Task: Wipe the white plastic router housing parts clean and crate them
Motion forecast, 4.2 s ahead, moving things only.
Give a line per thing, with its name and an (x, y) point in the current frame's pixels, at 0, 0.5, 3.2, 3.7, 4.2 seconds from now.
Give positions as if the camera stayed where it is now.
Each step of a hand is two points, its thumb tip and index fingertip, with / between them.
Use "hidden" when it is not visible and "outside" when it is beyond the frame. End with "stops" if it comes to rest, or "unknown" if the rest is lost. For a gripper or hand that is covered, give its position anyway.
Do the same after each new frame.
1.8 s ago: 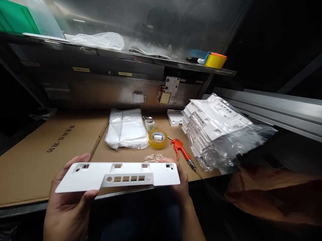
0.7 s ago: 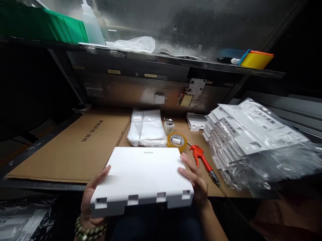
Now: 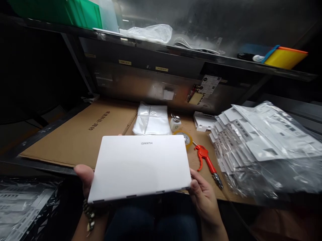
small white wiping cloth: (187, 140) (187, 140) (185, 118) (184, 116) (179, 117)
left hand: (78, 164)/(124, 144) (120, 161)/(123, 160) unknown
right hand: (190, 180)/(183, 165) (189, 179)/(183, 167) (178, 119)/(181, 118) (180, 116)/(183, 115) (179, 117)/(179, 117)

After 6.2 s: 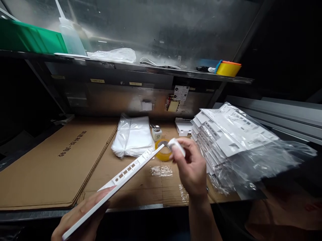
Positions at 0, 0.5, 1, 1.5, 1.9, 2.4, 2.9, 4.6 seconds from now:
white plastic router housing: (116, 187) (138, 164) (126, 164) (121, 165) (109, 174) (109, 188) (117, 192) (119, 172)
small white wiping cloth: (176, 147) (165, 174) (121, 210) (136, 193) (167, 166) (169, 158) (162, 150) (163, 150)
red air blow gun: (191, 164) (191, 164) (191, 164) (191, 164) (191, 164) (191, 164) (191, 164) (186, 155)
left hand: (104, 207)/(107, 197) (85, 165)/(113, 150) (95, 156)/(110, 143) (89, 161)/(104, 148) (68, 174)/(93, 167) (66, 189)/(94, 182) (79, 188)/(89, 174) (80, 173)/(89, 161)
right hand: (172, 149)/(171, 143) (163, 174)/(162, 166) (114, 210)/(110, 206) (132, 192)/(129, 189) (165, 166)/(163, 162) (166, 158)/(164, 155) (162, 150)/(160, 147) (178, 150)/(180, 145)

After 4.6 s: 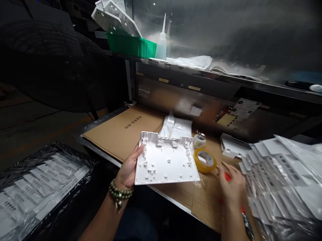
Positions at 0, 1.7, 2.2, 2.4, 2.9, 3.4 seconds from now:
white plastic router housing: (167, 159) (107, 193) (141, 193) (157, 193) (204, 193) (229, 200)
red air blow gun: (228, 179) hidden (241, 181) (233, 182) (235, 180) hidden
left hand: (145, 145)/(148, 140) (110, 197)/(110, 194) unknown

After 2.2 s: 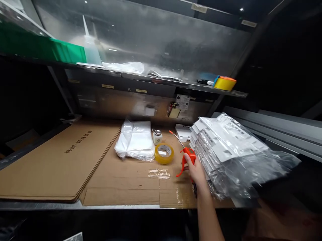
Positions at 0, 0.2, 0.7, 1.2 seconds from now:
white plastic router housing: (105, 223) (124, 210) (166, 183) (185, 177)
right hand: (187, 154)/(187, 156) (176, 161)/(180, 158) (195, 182)/(183, 179) (212, 187)/(197, 180)

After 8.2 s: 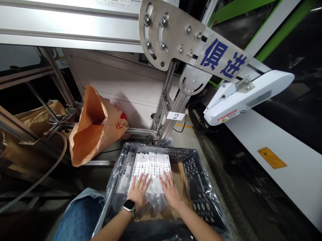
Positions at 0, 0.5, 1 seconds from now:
left hand: (145, 200)/(151, 179) (145, 194)/(147, 175) (138, 197)/(138, 176)
right hand: (168, 196)/(158, 177) (169, 197)/(155, 186) (164, 201)/(168, 174)

